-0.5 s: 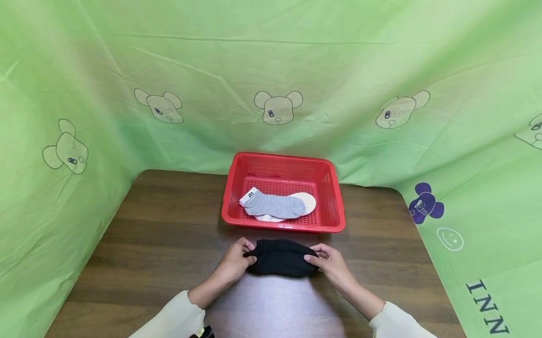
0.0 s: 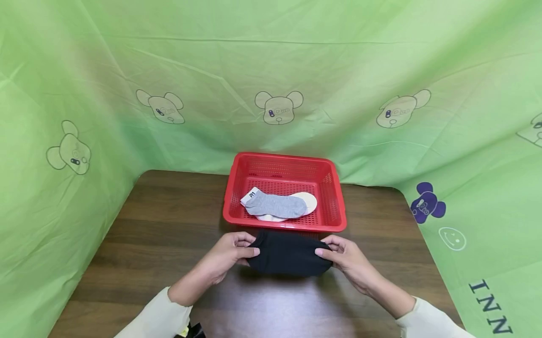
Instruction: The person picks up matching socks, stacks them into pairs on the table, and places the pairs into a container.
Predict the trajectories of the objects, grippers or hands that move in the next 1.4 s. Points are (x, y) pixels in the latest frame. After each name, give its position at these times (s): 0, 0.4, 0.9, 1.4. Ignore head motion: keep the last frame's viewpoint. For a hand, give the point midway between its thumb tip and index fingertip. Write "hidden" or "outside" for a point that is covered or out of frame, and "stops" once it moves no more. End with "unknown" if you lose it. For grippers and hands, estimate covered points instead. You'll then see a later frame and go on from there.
pair of black socks: (288, 253) (288, 229) (285, 192) hidden
left hand: (264, 249) (260, 224) (260, 187) unknown
right hand: (323, 252) (326, 228) (323, 188) unknown

